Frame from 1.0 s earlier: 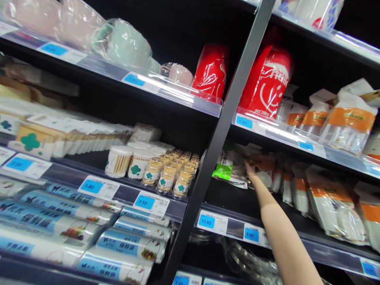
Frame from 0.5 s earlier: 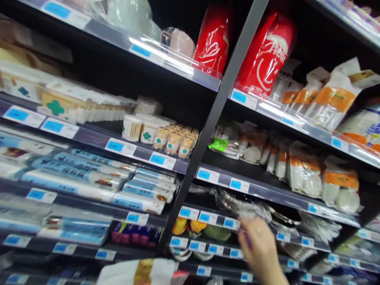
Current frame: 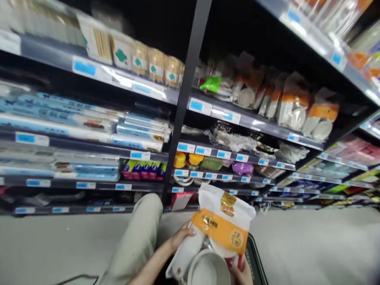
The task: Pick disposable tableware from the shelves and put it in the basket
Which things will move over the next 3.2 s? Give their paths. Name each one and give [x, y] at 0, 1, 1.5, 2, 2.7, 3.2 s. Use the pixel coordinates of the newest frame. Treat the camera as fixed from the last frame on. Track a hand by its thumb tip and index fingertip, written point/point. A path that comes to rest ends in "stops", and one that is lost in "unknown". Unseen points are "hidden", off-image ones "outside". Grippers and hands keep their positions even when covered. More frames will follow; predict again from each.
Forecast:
white and orange bag of disposable tableware: [214, 241] [201, 260] [201, 262] [225, 233] [198, 258] [199, 260]
left hand: [195, 236]/[199, 227] [188, 247]/[193, 242] [189, 248]/[193, 244] [185, 250]/[199, 239] [184, 248]/[190, 247] [186, 247]/[191, 246]
right hand: [231, 260]/[231, 253] [219, 263]/[218, 259] [218, 262]/[218, 257] [222, 259]/[234, 242] [215, 246]/[215, 242] [216, 247]/[216, 239]

